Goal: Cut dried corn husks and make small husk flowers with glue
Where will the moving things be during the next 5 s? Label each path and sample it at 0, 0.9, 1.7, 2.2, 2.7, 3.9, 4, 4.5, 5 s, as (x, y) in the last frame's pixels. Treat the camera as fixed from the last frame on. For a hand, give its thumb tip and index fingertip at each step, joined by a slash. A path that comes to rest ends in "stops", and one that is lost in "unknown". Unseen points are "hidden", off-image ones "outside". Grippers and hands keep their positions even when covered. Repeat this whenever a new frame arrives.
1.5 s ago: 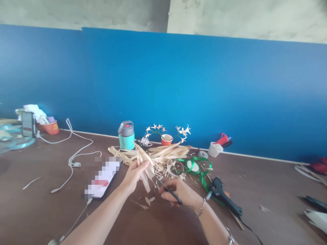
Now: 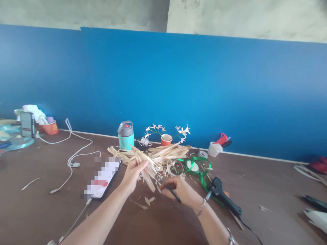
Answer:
fan-shaped dried corn husk: (145, 167) (147, 171) (150, 172) (151, 172) (150, 171) (149, 159) stops
left hand: (149, 162)/(148, 163) (150, 164)/(150, 164) (153, 166)/(153, 164) (154, 168)/(155, 164) (153, 165)/(153, 164) (152, 166)/(149, 161) (151, 165)/(149, 160) (150, 164)/(147, 159) (151, 166)/(149, 161)

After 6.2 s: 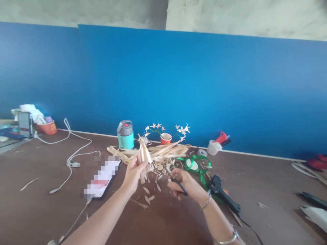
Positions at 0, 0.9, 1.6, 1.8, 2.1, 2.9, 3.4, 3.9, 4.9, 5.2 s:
black-handled scissors: (173, 179) (186, 172) (189, 172) stops
fan-shaped dried corn husk: (144, 156) (137, 153) (134, 157) stops
left hand: (148, 161)/(146, 158) (139, 158)/(138, 149) (156, 186)/(157, 188) (155, 184)/(157, 186) (155, 179)/(158, 181) (158, 177)/(159, 178) (158, 176)/(158, 180) (155, 175)/(156, 174) (152, 171)/(154, 175) (154, 179)/(156, 182)
right hand: (168, 183)/(171, 179) (182, 174)/(186, 173) (169, 177)/(167, 180) (162, 188)/(163, 188) (163, 184)/(162, 185) (164, 177)/(161, 179) (164, 178)/(162, 181) (167, 175)/(165, 178) (162, 180)/(160, 178) (163, 182)/(161, 181)

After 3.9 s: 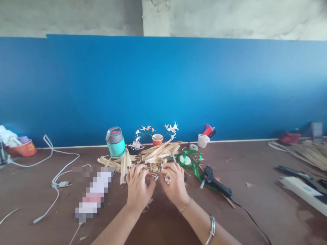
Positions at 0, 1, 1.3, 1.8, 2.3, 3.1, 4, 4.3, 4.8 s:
left hand: (151, 178)/(152, 177) (147, 174)/(150, 177) (150, 181)/(153, 184) (152, 183)/(156, 181) (152, 177)/(155, 180) (152, 176)/(155, 177) (153, 178)/(154, 181) (149, 176)/(151, 174) (153, 178)/(154, 181)
right hand: (163, 175)/(161, 178) (159, 181)/(157, 179) (160, 183)/(158, 182) (160, 181)/(158, 181) (161, 177)/(159, 179) (160, 177)/(158, 179) (160, 179)/(158, 182) (162, 177)/(160, 179) (160, 179)/(158, 181)

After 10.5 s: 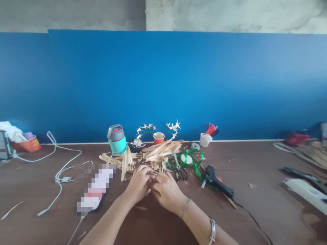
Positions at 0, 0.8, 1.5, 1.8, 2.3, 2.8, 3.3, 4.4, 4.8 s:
small cut husk petal: (153, 175) (155, 174) (156, 172) (156, 173) (156, 173) (155, 172) (156, 173) (150, 169) (150, 168)
left hand: (149, 179)/(156, 181) (154, 179)/(156, 180) (152, 175)/(153, 177) (153, 175)/(154, 178) (153, 177)/(154, 181) (151, 174)/(152, 176) (154, 176)/(155, 180) (151, 169)/(149, 173) (150, 168)/(148, 168)
right hand: (153, 189)/(152, 192) (159, 176)/(156, 179) (161, 174)/(159, 176) (161, 176)/(159, 176) (160, 177)/(160, 180) (164, 174)/(161, 173) (161, 176)/(160, 180) (182, 169)/(181, 171) (180, 172)/(180, 170)

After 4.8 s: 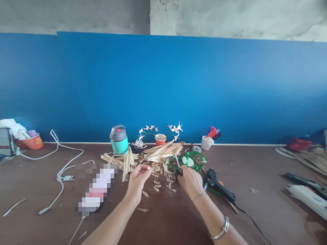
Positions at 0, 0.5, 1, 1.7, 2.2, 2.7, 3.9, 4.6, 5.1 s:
black-handled scissors: (179, 168) (172, 161) (160, 180) (161, 179) (162, 180) (163, 180) (164, 177) (165, 172) (163, 170)
small cut husk petal: (151, 169) (151, 167) (151, 170) (150, 171) (150, 170) (150, 171) (150, 172) (158, 178) (154, 175)
left hand: (152, 170)/(149, 170) (150, 168)/(151, 172) (151, 169)/(149, 173) (151, 170)/(148, 174) (151, 170)/(148, 173) (150, 171)/(148, 174) (150, 172)/(149, 175) (160, 182)/(159, 183) (153, 178)/(156, 174)
right hand: (181, 175)/(181, 173) (173, 168)/(172, 161) (155, 187)/(159, 177) (157, 188)/(156, 180) (158, 188)/(156, 181) (159, 188)/(156, 183) (160, 184)/(160, 178) (160, 181)/(162, 171) (165, 181)/(162, 171)

